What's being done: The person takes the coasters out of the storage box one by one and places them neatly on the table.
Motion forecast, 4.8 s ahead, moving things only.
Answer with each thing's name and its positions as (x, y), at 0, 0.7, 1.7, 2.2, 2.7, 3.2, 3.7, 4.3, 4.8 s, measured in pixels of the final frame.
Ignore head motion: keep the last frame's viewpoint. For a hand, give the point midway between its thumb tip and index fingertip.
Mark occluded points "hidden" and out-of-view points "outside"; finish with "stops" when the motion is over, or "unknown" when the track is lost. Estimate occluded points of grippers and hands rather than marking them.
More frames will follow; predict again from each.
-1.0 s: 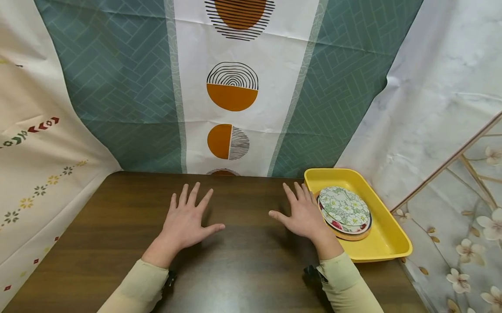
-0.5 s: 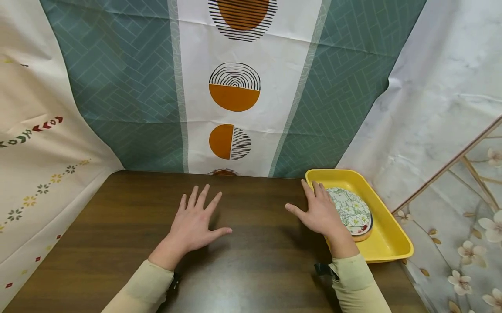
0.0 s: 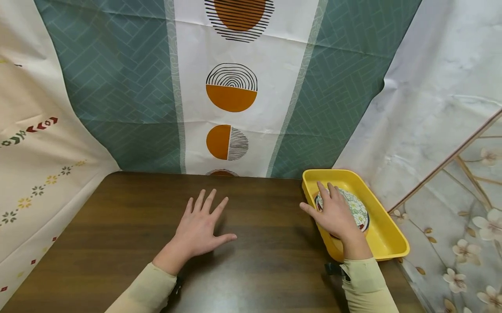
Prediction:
left hand: (229, 217) (246, 226) (276, 233) (290, 234) (295, 233) unknown
right hand: (309, 193) (335, 195) (365, 200) (372, 202) (383, 212) (384, 215) (386, 220) stops

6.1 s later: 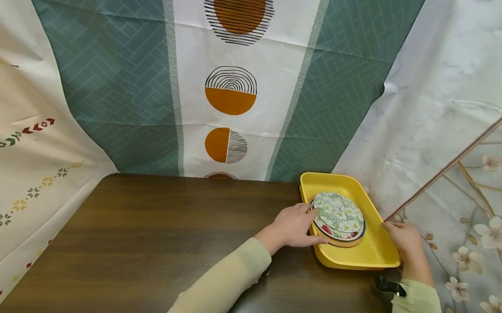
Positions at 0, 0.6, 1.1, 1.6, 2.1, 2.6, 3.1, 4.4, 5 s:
left hand: (321, 225) (330, 222) (332, 219) (330, 218) (328, 220) (327, 219) (326, 220) (325, 210) (324, 209)

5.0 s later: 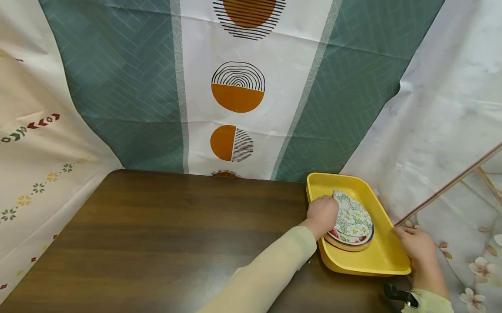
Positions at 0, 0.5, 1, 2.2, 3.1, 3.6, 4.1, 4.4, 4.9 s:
green coaster with white flowers: (351, 215) (352, 215) (352, 216) (347, 211) (335, 211) (325, 206) (301, 200) (285, 197) (263, 193)
left hand: (331, 211) (332, 214) (336, 211) (332, 198) (317, 201) (305, 197) (281, 192) (264, 190) (243, 187)

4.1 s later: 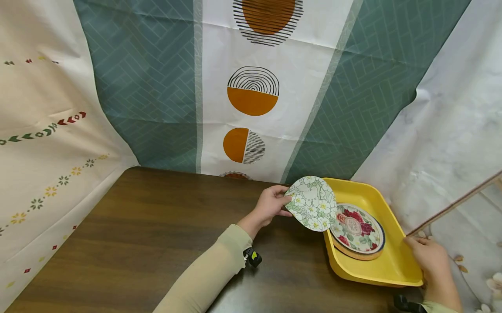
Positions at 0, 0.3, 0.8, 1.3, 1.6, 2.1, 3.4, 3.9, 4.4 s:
green coaster with white flowers: (311, 203) (295, 199) (274, 195) (253, 191) (239, 190) (219, 188) (169, 182) (153, 179) (142, 181)
left hand: (291, 195) (275, 192) (254, 189) (233, 186) (219, 186) (198, 185) (147, 184) (132, 184) (116, 186)

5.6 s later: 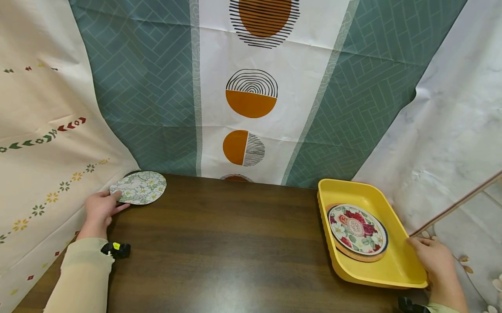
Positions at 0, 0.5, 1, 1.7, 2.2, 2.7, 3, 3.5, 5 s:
left hand: (111, 191) (109, 198) (110, 204) (126, 188) (153, 182) (179, 184) (196, 187) (219, 187) (294, 199)

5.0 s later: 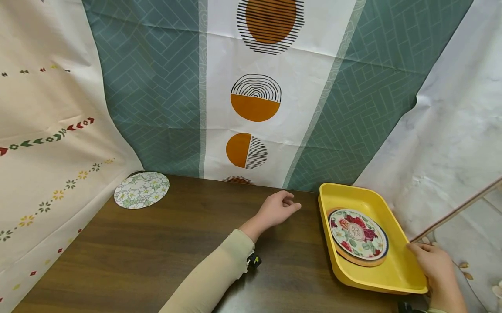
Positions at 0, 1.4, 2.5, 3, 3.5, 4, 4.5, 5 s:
left hand: (295, 202) (338, 218) (345, 228) (345, 237) (341, 239) (340, 235) (343, 225) (344, 230)

